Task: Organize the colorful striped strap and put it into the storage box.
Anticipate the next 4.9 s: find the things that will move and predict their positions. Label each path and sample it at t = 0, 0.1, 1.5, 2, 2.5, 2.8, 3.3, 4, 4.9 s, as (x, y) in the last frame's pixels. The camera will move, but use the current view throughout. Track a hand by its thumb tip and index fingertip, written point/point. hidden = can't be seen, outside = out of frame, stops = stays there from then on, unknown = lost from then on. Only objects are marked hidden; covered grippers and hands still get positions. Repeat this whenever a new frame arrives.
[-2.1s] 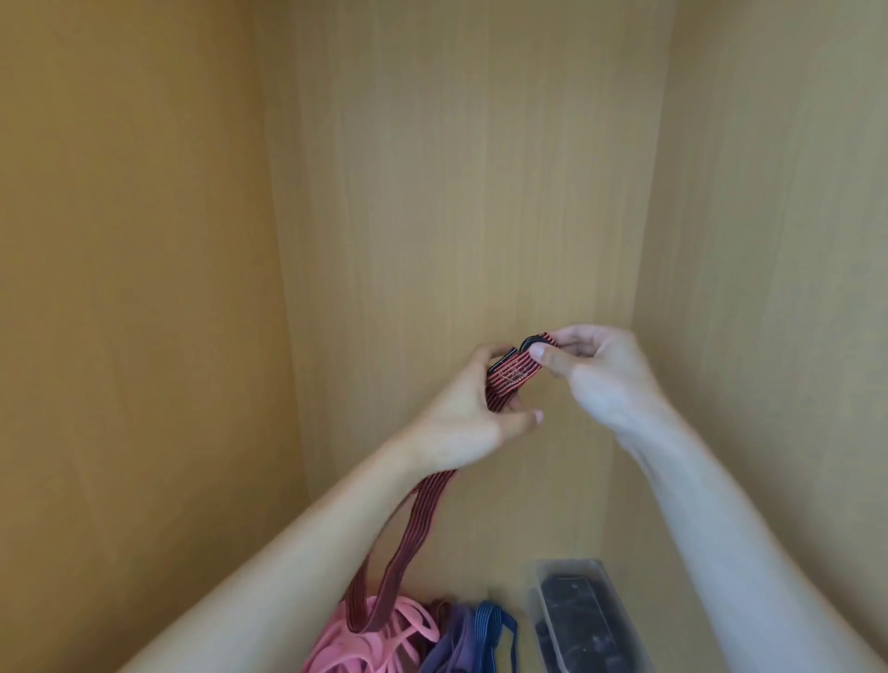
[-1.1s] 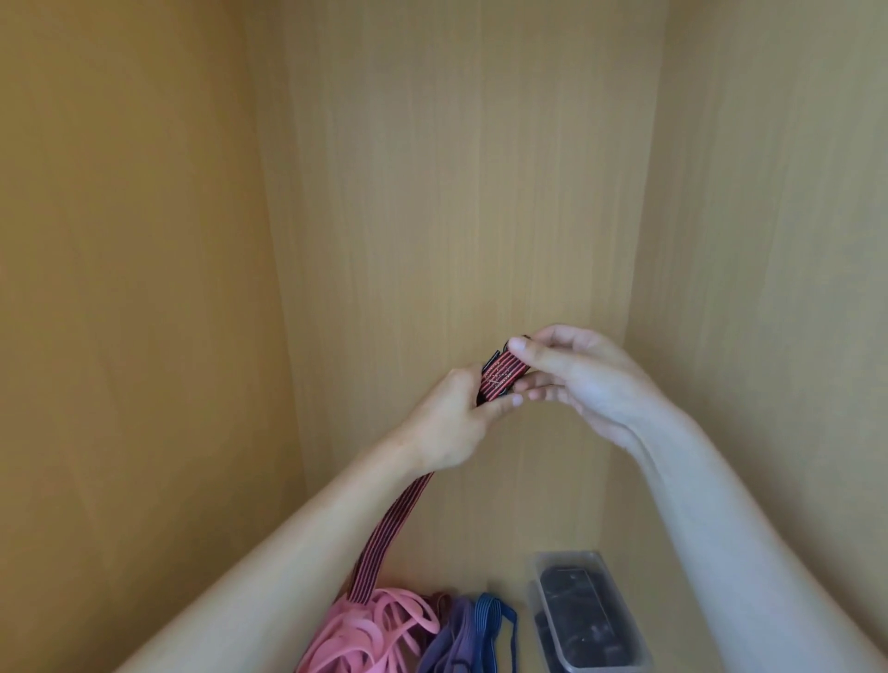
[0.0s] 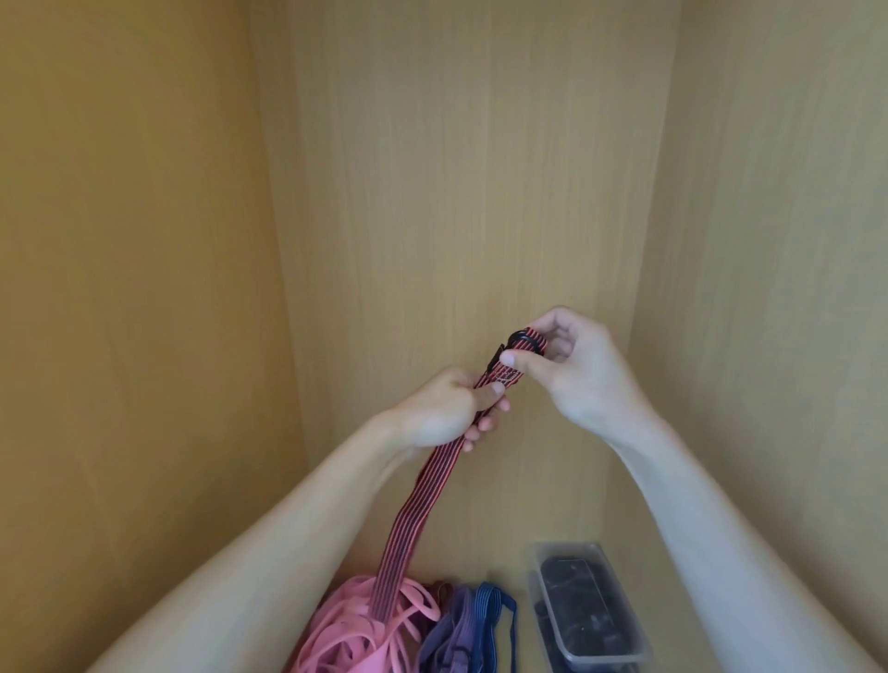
red and black striped strap: (447, 458) (447, 460) (465, 446) (472, 443) (483, 445) (470, 434) (476, 435) (487, 425) (487, 397)
left hand: (502, 384)/(503, 411) (499, 382)/(502, 410) (491, 394)/(514, 359) (494, 403)/(505, 392) (504, 402)/(513, 390) (491, 368)/(500, 372) (501, 354)/(500, 345) (517, 398)/(536, 374) (483, 395)/(503, 386)
right hand: (501, 359)/(522, 347) (497, 361)/(518, 351) (486, 367)/(478, 351) unknown

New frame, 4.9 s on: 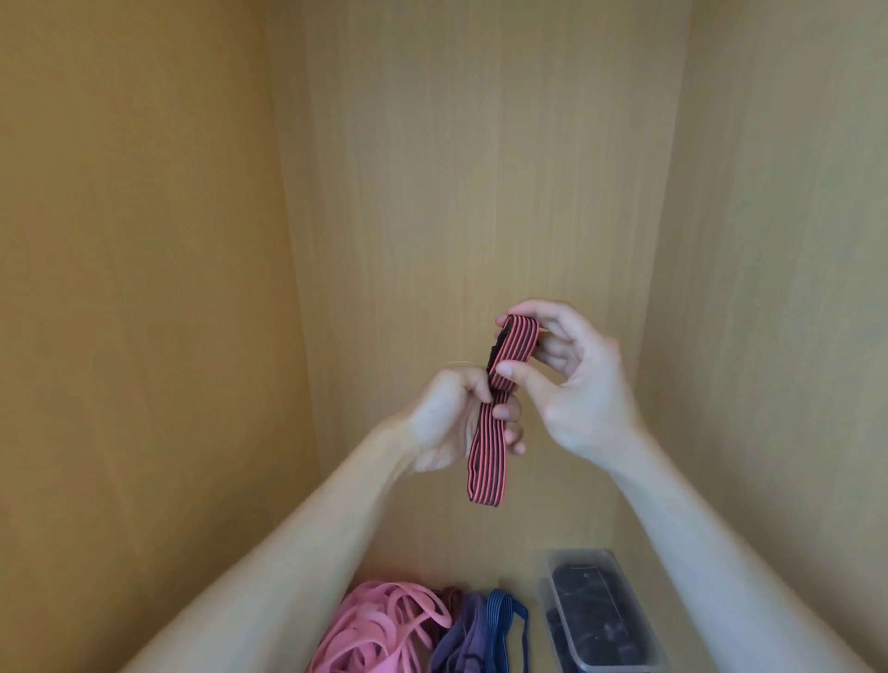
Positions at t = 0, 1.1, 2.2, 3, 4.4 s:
red and black striped strap: (498, 405) (501, 389) (501, 372) (502, 382) (505, 665)
left hand: (494, 402)/(514, 394) (504, 383)/(511, 390) (523, 393)/(513, 354) (507, 422)/(514, 395) outside/(475, 661)
right hand: (503, 368)/(510, 319) (515, 367)/(526, 314) (532, 377)/(504, 344) (499, 395)/(498, 344) (507, 650)/(504, 661)

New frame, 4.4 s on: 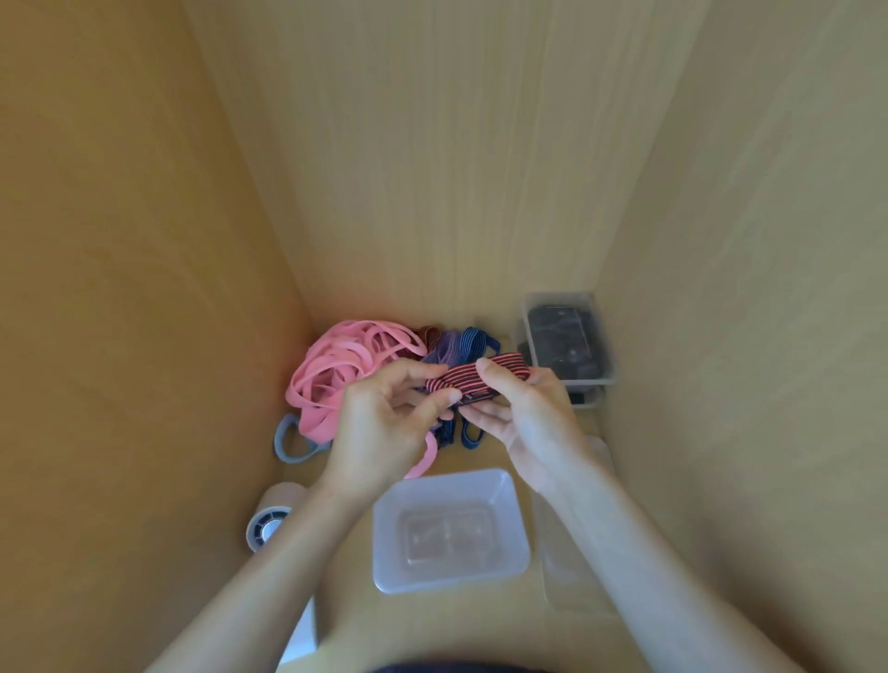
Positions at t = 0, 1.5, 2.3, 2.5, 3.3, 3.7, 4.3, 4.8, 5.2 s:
red and black striped strap: (475, 377) (434, 508) (427, 502) (428, 500) (436, 501) (436, 500) (431, 500) stops
blue and black striped strap: (476, 347) (476, 347) (476, 347) (476, 347) (476, 347) (476, 347) (476, 347) (476, 347) (463, 370)
left hand: (450, 392)/(444, 374) (405, 531)/(405, 517) (390, 508)/(409, 481) (391, 507)/(413, 477) (397, 509)/(423, 486) (398, 512)/(426, 492) (413, 516)/(427, 458) (403, 488)/(416, 444) (372, 474)/(383, 446)
right hand: (478, 366)/(474, 374) (458, 503)/(472, 508) (454, 503)/(469, 501) (453, 500)/(467, 498) (481, 520)/(472, 487) (472, 497)/(460, 471) (471, 499)/(458, 451) (463, 426)/(459, 405) (464, 398)/(485, 395)

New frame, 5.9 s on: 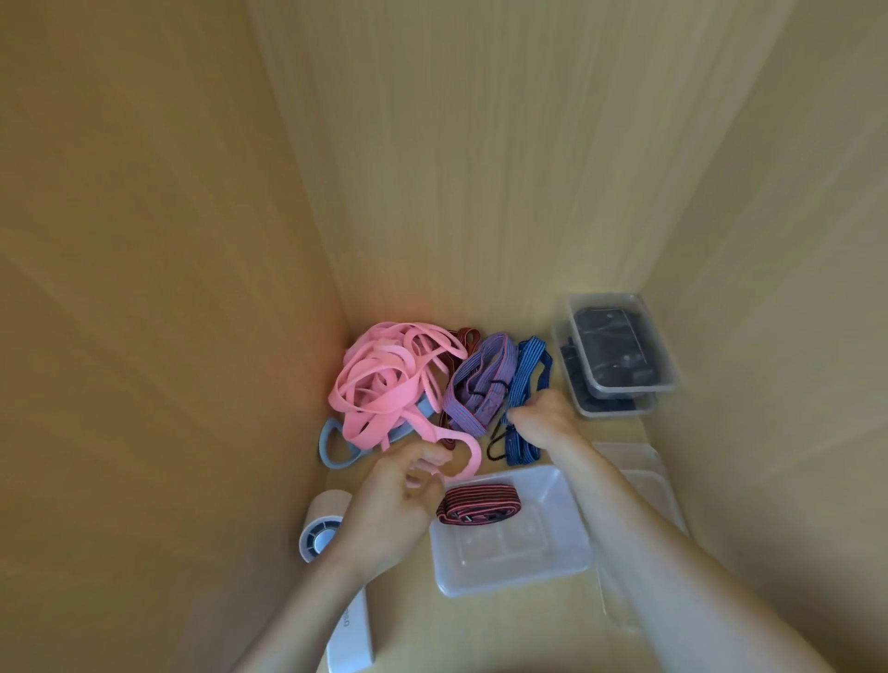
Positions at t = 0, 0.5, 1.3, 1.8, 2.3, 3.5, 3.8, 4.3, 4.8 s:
blue and black striped strap: (523, 391) (534, 359) (528, 315) (538, 369) (586, 397) (609, 378) (569, 380) (565, 364) (564, 359)
left hand: (432, 480)/(453, 460) (473, 427)/(480, 400) (479, 341)/(501, 314) (470, 328)/(499, 339) (485, 348)/(490, 330) (546, 350)/(528, 327) (533, 333)/(512, 313) (495, 349)/(486, 328) (504, 337)/(517, 309)
right hand: (515, 418)/(519, 424) (533, 360)/(544, 362) (534, 321)/(533, 324) (520, 353)/(522, 338) (574, 304)/(571, 294) (546, 290)/(536, 296) (541, 326)/(532, 334) (545, 319)/(542, 334) (539, 324)/(541, 340)

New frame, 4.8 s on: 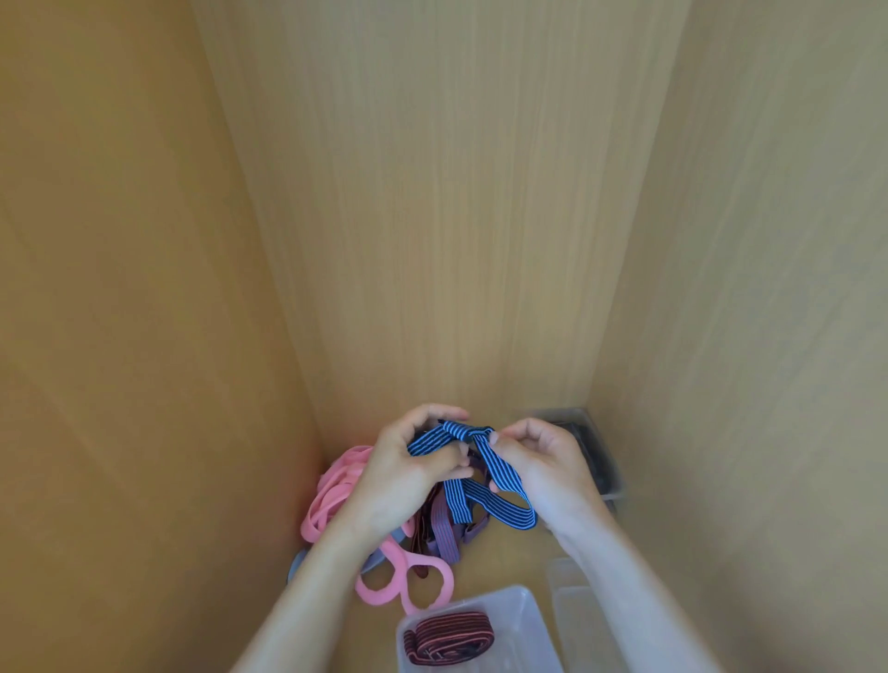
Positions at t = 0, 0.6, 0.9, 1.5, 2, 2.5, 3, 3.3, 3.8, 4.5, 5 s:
blue and black striped strap: (483, 466) (468, 445) (471, 454) (500, 475) (514, 484) (517, 443) (506, 335) (506, 305) (509, 296) (501, 310) (480, 283)
left hand: (459, 451)/(468, 425) (450, 406)/(457, 425) (460, 396)/(462, 419) (463, 415)/(476, 404) (470, 372)/(469, 384) (481, 280)/(479, 290) (488, 208)/(503, 216) (487, 166)/(514, 174) (501, 143)/(510, 162) (528, 138)/(543, 158) (506, 109)/(537, 127)
right hand: (489, 437)/(492, 451) (468, 456)/(475, 439) (471, 439)/(472, 448) (519, 412)/(515, 422) (525, 392)/(519, 404) (527, 323)/(520, 328) (509, 216)/(497, 236) (509, 161)/(497, 199) (502, 171)/(521, 210) (541, 107)/(536, 112) (520, 68)/(508, 94)

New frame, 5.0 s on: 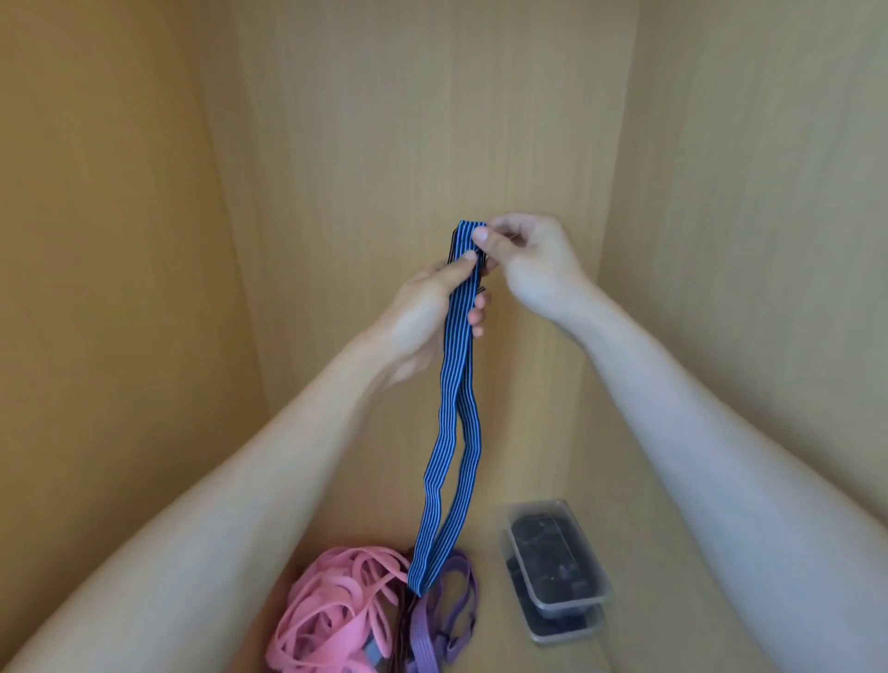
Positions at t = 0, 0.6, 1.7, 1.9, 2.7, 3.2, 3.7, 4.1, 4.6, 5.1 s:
blue and black striped strap: (455, 395) (467, 409) (450, 405) (448, 409) (460, 416) (470, 425) (469, 437) (472, 431) (456, 433) (443, 429)
left hand: (472, 261)/(496, 274) (480, 293)/(500, 272) (488, 319)/(497, 341) (480, 324)/(497, 341) (487, 328)/(510, 346) (478, 329)/(501, 344) (482, 295)/(500, 309) (479, 298)/(484, 303) (476, 313)/(476, 287) (465, 347)/(483, 312)
right hand: (481, 231)/(473, 248) (494, 224)/(486, 229) (497, 268)/(493, 277) (498, 268)/(493, 280) (500, 269)/(505, 268) (484, 277)/(489, 268) (477, 304)/(473, 290) (467, 314)/(475, 294) (468, 322)/(473, 316) (480, 290)/(477, 294)

